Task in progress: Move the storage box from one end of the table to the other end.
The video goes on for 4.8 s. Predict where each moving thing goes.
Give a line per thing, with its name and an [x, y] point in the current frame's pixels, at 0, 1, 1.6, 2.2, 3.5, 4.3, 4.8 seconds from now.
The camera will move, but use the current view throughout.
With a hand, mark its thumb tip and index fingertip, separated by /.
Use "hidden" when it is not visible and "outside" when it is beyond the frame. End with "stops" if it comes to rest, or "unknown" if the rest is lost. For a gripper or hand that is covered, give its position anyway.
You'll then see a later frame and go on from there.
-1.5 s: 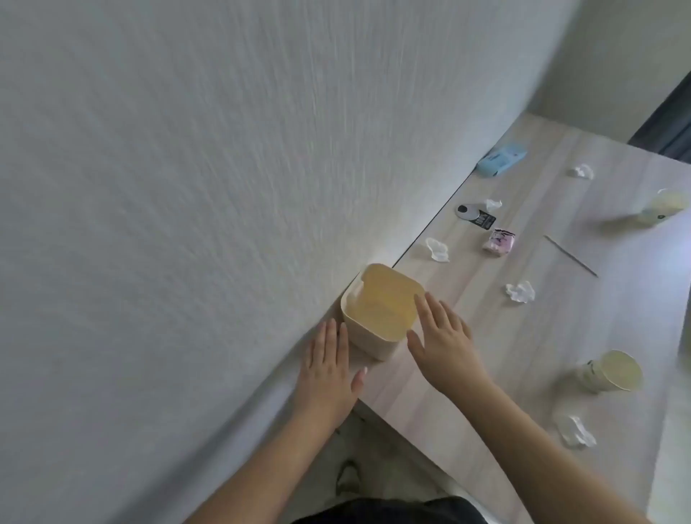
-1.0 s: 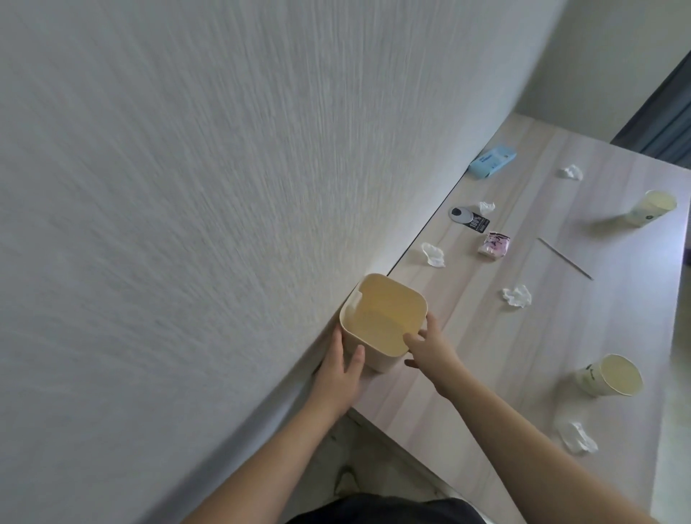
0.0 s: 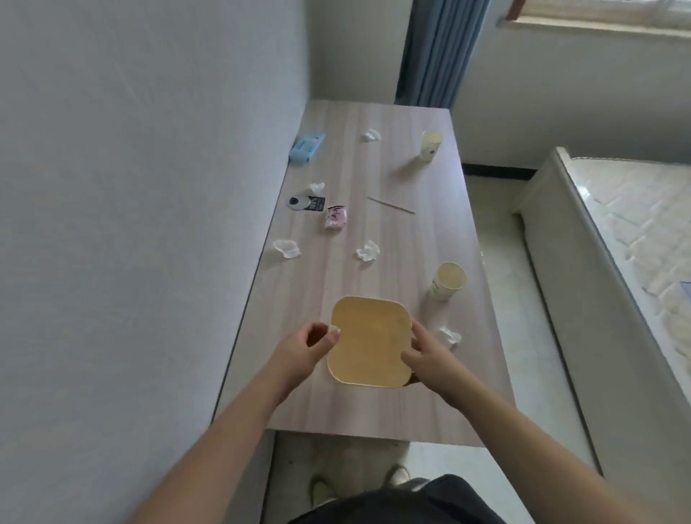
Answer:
beige plastic storage box: [370, 341] [406, 320] [427, 337] [451, 378] [690, 357] [592, 256] [533, 259]
crumpled white tissue: [449, 337] [444, 341] [469, 355] [516, 382] hidden hidden hidden
left hand: [339, 324]/[332, 331] [374, 326]/[370, 328] [396, 347]/[389, 348] [418, 386]/[406, 385] [662, 349]/[637, 349] [568, 255]/[550, 262] [515, 258]/[497, 267]
right hand: [400, 352]/[391, 315] [447, 346]/[435, 331] [476, 346]/[474, 342] [516, 389]/[509, 378] outside [630, 253]/[624, 229] [520, 237]/[500, 217]

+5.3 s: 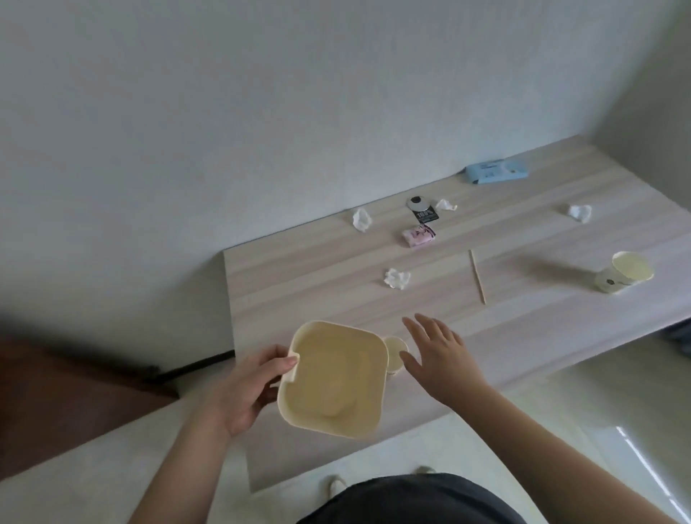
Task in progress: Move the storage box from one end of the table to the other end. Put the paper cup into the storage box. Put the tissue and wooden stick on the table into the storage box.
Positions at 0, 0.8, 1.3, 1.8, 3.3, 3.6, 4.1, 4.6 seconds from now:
beige plastic storage box: [334, 378] [312, 384] [317, 358] [328, 371] [320, 365] [370, 362] [425, 365] [367, 325]
paper cup: [395, 354] [392, 349] [356, 349] [314, 376] [315, 369] [368, 368] [424, 374] [368, 330]
left hand: [299, 364]/[300, 364] [274, 385]/[274, 386] [288, 358]/[280, 361] [293, 371]/[288, 372] [286, 356]/[281, 358] [334, 354]/[330, 356] [391, 360]/[381, 360] [336, 328]/[329, 330]
right hand: [401, 350]/[405, 315] [384, 367]/[385, 323] [344, 377]/[347, 317] [311, 396]/[313, 348] [392, 392]/[403, 352] [455, 392]/[467, 346] [507, 369]/[517, 324] [438, 316]/[443, 277]

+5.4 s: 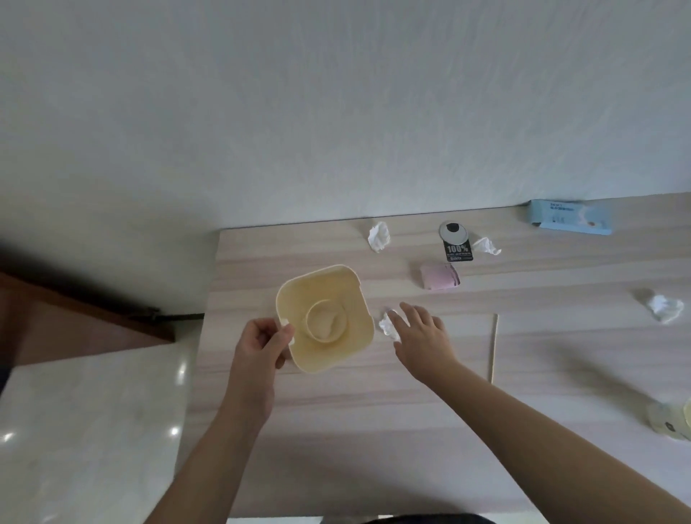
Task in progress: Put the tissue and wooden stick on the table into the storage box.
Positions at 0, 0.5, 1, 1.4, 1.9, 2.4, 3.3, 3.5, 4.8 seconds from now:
beige plastic storage box: [325, 318] [332, 305] [324, 292] [320, 290] [340, 307] [348, 333] [373, 373] [415, 368] [441, 360]
paper cup: [325, 321] [334, 309] [325, 295] [319, 294] [340, 313] [346, 340] [369, 381] [413, 377] [443, 370]
crumpled white tissue: [378, 237] [378, 237] [377, 236] [383, 258] [423, 283] [346, 354] [358, 397] [401, 395] [432, 391]
thin wooden stick: [493, 347] [493, 347] [493, 347] [493, 347] [493, 347] [493, 347] [493, 347] [493, 347] [514, 356]
left hand: [289, 327]/[282, 328] [298, 314]/[292, 315] [290, 302]/[285, 302] [286, 301]/[279, 303] [306, 318]/[297, 320] [312, 341]/[305, 342] [332, 367]/[329, 358] [374, 362]/[369, 356] [404, 360]/[399, 362]
right hand: [399, 343]/[391, 310] [403, 329]/[394, 320] [384, 250]/[382, 246] [389, 260]/[384, 259] [421, 283]/[421, 279] [374, 364]/[343, 350] [484, 376]/[478, 371] [493, 375]/[496, 370] [516, 369]/[517, 357]

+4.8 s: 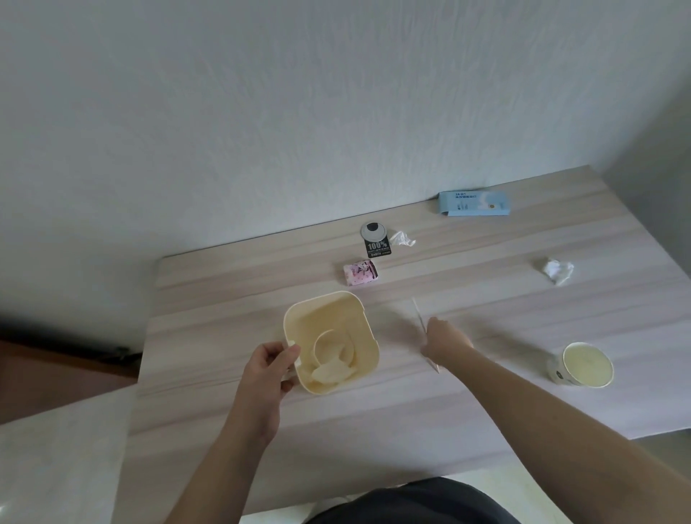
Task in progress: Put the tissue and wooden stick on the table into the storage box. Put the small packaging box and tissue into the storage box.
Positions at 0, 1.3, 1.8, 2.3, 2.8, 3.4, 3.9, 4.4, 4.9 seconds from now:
beige plastic storage box: [331, 341] [313, 344] [275, 352] [282, 349] [311, 319] [325, 306] [337, 303] [357, 309] [360, 321]
paper cup: [334, 350] [314, 351] [272, 358] [280, 357] [316, 327] [328, 310] [338, 309] [356, 313] [357, 329]
crumpled white tissue: [331, 372] [320, 358] [277, 366] [285, 363] [322, 333] [334, 313] [343, 312] [360, 319] [360, 336]
thin wooden stick: [425, 334] [317, 349] [257, 372] [262, 370] hidden hidden hidden hidden hidden
small pink packaging box: [361, 272] [361, 272] [361, 272] [361, 272] [361, 272] [358, 278] [376, 256] [370, 287] [350, 301]
left hand: [296, 346]/[293, 348] [282, 346]/[277, 346] [239, 354]/[238, 351] [246, 350]/[250, 347] [276, 320]/[276, 322] [291, 316]/[291, 316] [305, 311]/[301, 314] [327, 308]/[322, 312] [333, 317]/[327, 320]
right hand: [428, 345]/[431, 335] [334, 354]/[337, 357] [348, 341]/[343, 347] [366, 342]/[366, 333] [374, 284]/[369, 263] [371, 285]/[357, 267] [376, 260]/[377, 253] [375, 300]/[372, 284] [360, 315]/[356, 299]

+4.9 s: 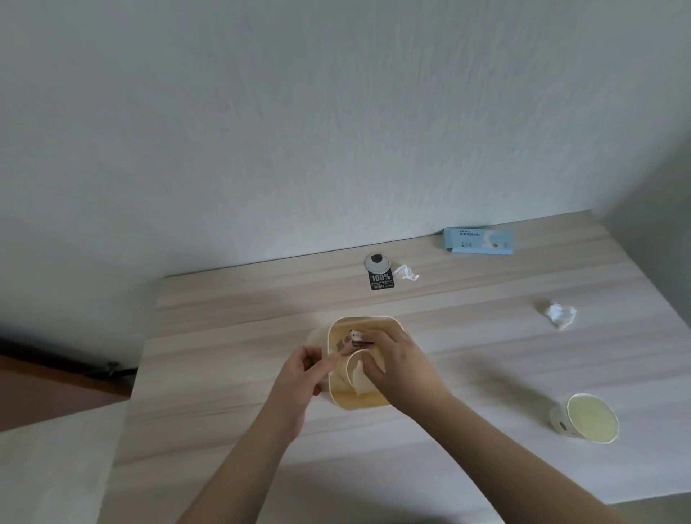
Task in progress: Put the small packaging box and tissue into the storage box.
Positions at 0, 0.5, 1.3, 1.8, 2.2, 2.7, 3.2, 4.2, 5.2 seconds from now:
beige plastic storage box: [364, 362] [373, 345] [378, 334] [386, 348] [395, 355] [442, 356] [473, 348] [526, 352] [502, 393]
paper cup: [361, 370] [371, 353] [376, 338] [385, 355] [392, 365] [439, 366] [472, 358] [528, 361] [502, 401]
crumpled white tissue: [363, 377] [374, 360] [381, 345] [391, 361] [396, 372] [442, 374] [476, 365] [532, 369] [507, 408]
small pink packaging box: [355, 340] [364, 331] [366, 319] [376, 335] [384, 344] [434, 342] [465, 334] [515, 338] [489, 372]
small crumpled white tissue: [406, 272] [406, 272] [402, 273] [420, 321] [450, 327] [548, 311] hidden hidden hidden
crumpled white tissue: [560, 316] [560, 316] [560, 316] [560, 316] [560, 316] [558, 313] [556, 311] [570, 295] hidden
left hand: [337, 357]/[330, 358] [341, 345]/[335, 346] [348, 337]/[341, 340] [356, 352]/[350, 354] [363, 355]/[358, 354] [411, 350]/[405, 350] [441, 345]/[435, 345] [496, 352]/[485, 353] [467, 398]/[451, 396]
right hand: [365, 356]/[361, 339] [426, 295]/[423, 275] [416, 295]/[401, 275] [436, 323]/[425, 320] [453, 331]/[446, 323] [542, 314]/[543, 315] [557, 319]/[559, 319] [589, 298]/[597, 292] [581, 364]/[554, 356]

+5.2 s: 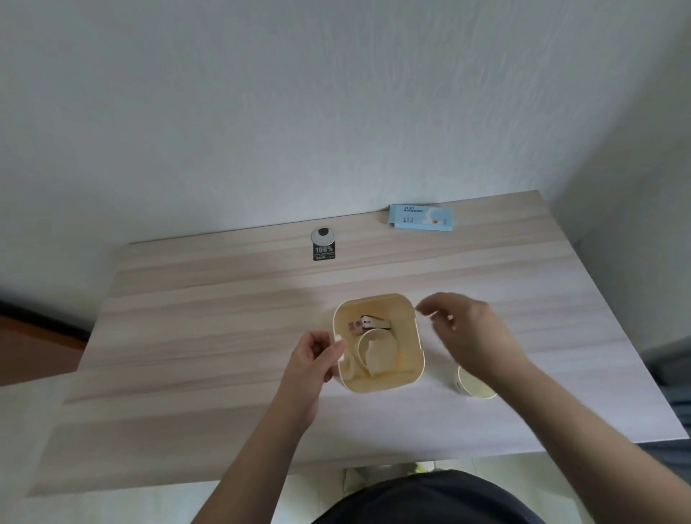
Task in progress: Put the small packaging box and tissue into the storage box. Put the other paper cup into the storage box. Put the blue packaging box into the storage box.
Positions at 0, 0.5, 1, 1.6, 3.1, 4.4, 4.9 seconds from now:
beige plastic storage box: [378, 342] [356, 351] [363, 353] [345, 352] [362, 342] [417, 238] [412, 248]
paper cup: [377, 350] [355, 359] [359, 362] [334, 363] [358, 358] [420, 248] [412, 256]
paper cup: [474, 382] [468, 378] [461, 343] [361, 366] [370, 356] [420, 251] [413, 260]
crumpled white tissue: [380, 355] [359, 365] [362, 368] hidden hidden hidden hidden
small pink packaging box: [369, 324] [351, 334] [354, 336] [338, 337] [354, 330] [410, 232] [401, 240]
left hand: [341, 344]/[335, 345] [321, 352]/[319, 348] [329, 349]/[325, 348] [313, 350]/[310, 349] [336, 339]/[334, 336] [392, 239]/[388, 245] [388, 250]/[382, 255]
right hand: [440, 316]/[418, 308] [451, 396]/[471, 350] [439, 359]/[463, 312] [345, 391]/[359, 334] [366, 342]/[370, 322] [439, 217]/[438, 203] [420, 230]/[428, 208]

